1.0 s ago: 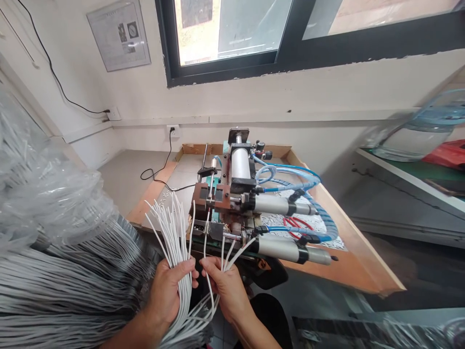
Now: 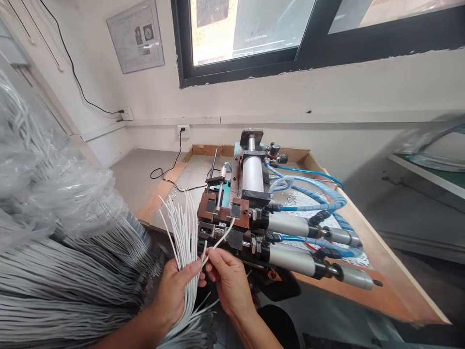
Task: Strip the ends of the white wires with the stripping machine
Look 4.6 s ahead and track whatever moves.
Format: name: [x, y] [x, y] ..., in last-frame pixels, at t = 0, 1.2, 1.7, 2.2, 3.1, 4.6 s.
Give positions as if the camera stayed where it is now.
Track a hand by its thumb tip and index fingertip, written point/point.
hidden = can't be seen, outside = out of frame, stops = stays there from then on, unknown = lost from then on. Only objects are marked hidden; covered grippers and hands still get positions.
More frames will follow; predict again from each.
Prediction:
bundle of white wires: [187, 260] [177, 251] [173, 256] [179, 251] [187, 248] [188, 257]
left hand: [203, 261]/[204, 260] [197, 253]/[192, 244] [192, 254]/[190, 254] [190, 245]/[190, 246] [204, 249]/[200, 246] [202, 256]/[202, 254]
right hand: [210, 250]/[205, 257] [205, 276]/[203, 286] [202, 305]/[200, 320] [214, 250]/[210, 254] [201, 269]/[193, 267] [215, 250]/[211, 253]

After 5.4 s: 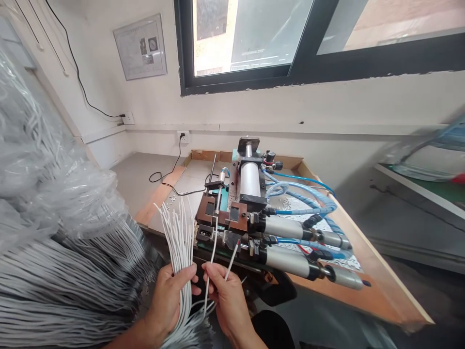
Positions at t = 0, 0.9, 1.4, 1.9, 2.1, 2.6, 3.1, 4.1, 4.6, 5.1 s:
left hand: [197, 265]/[197, 273] [197, 265]/[198, 268] [199, 267]/[197, 267] [201, 270]/[202, 271] [197, 263]/[197, 264] [201, 269]/[196, 268] [199, 266]/[199, 268] [200, 276]/[199, 273] [202, 274]/[202, 275] [205, 270]/[202, 269]
right hand: [207, 262]/[203, 271] [209, 269]/[206, 273] [207, 268]/[207, 279] [206, 264]/[201, 267] [212, 257]/[209, 263] [212, 251]/[205, 254] [211, 270]/[208, 278] [213, 265]/[210, 273] [214, 262]/[212, 269] [214, 246]/[212, 255]

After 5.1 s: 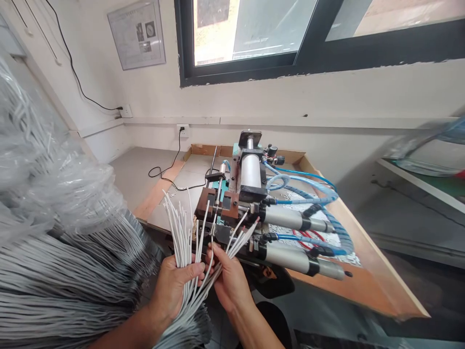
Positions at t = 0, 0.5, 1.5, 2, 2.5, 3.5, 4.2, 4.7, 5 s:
bundle of white wires: [185, 262] [182, 258] [180, 249] [183, 264] [180, 263] [184, 266] [185, 268] [180, 266] [181, 266]
left hand: [205, 265]/[202, 264] [198, 256]/[197, 257] [194, 240]/[195, 243] [193, 266]/[190, 260] [193, 264]/[191, 262] [198, 270]/[200, 269] [199, 277]/[198, 275] [192, 267]/[192, 269] [193, 267]/[193, 269]
right hand: [214, 241]/[211, 250] [212, 255]/[208, 257] [203, 284]/[197, 267] [185, 288]/[175, 318] [210, 257]/[207, 261] [209, 254]/[200, 257] [211, 243]/[202, 248] [210, 262]/[206, 271] [208, 261]/[208, 274]

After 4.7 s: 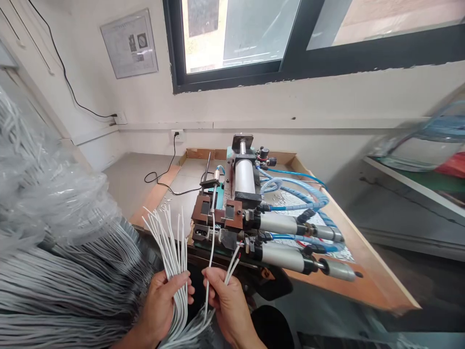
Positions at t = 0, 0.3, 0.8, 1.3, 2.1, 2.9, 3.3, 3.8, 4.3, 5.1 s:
bundle of white wires: [177, 273] [178, 273] [174, 273] [180, 262] [187, 253] [184, 263] [183, 263] [183, 256] [183, 258] [182, 268]
left hand: [188, 274]/[189, 276] [190, 274]/[190, 275] [186, 272]/[186, 272] [194, 263]/[194, 260] [201, 255]/[201, 256] [196, 260]/[199, 266] [198, 263]/[199, 266] [198, 254]/[198, 256] [194, 256]/[196, 260] [195, 268]/[198, 266]
right hand: [207, 268]/[203, 278] [205, 266]/[205, 280] [199, 276]/[203, 291] [194, 273]/[188, 279] [209, 249]/[206, 258] [208, 255]/[201, 265] [202, 259]/[200, 262] [211, 244]/[207, 249] [209, 255]/[204, 258] [207, 254]/[201, 260]

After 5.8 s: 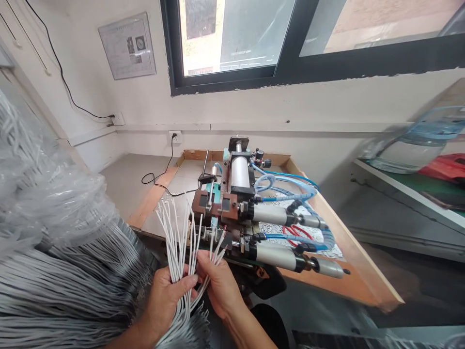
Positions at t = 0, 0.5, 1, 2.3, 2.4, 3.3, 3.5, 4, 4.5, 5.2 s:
bundle of white wires: [179, 272] [177, 272] [179, 273] [174, 275] [173, 276] [177, 264] [176, 265] [172, 261] [178, 266] [179, 266]
left hand: [196, 277]/[196, 280] [192, 269]/[192, 267] [193, 276]/[196, 278] [188, 273]/[188, 271] [188, 273]/[186, 270] [189, 261]/[191, 264] [190, 263]/[187, 263] [181, 253]/[183, 253] [192, 264]/[194, 267] [189, 264]/[193, 268]
right hand: [201, 251]/[198, 262] [206, 253]/[204, 257] [205, 245]/[197, 250] [202, 263]/[204, 274] [202, 262]/[201, 273] [207, 251]/[202, 257] [205, 246]/[200, 252] [205, 253]/[202, 260] [201, 249]/[193, 253] [206, 253]/[204, 262]

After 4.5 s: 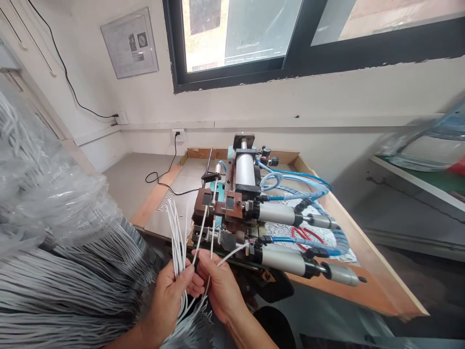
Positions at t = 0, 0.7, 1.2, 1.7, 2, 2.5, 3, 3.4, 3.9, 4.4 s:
bundle of white wires: [179, 268] [180, 268] [177, 264] [182, 267] [186, 272] [174, 267] [183, 273] [189, 277] [184, 278] [186, 282]
left hand: [193, 266]/[196, 269] [190, 266]/[194, 270] [183, 262]/[185, 254] [191, 265]/[194, 266] [197, 273]/[200, 274] [184, 265]/[186, 271] unknown
right hand: [202, 251]/[195, 254] [208, 256]/[206, 264] [208, 254]/[203, 260] [201, 252]/[194, 251] [199, 260]/[196, 263] [208, 256]/[205, 263] [209, 255]/[207, 265] [202, 253]/[196, 256] [207, 264]/[203, 270] [200, 259]/[195, 265]

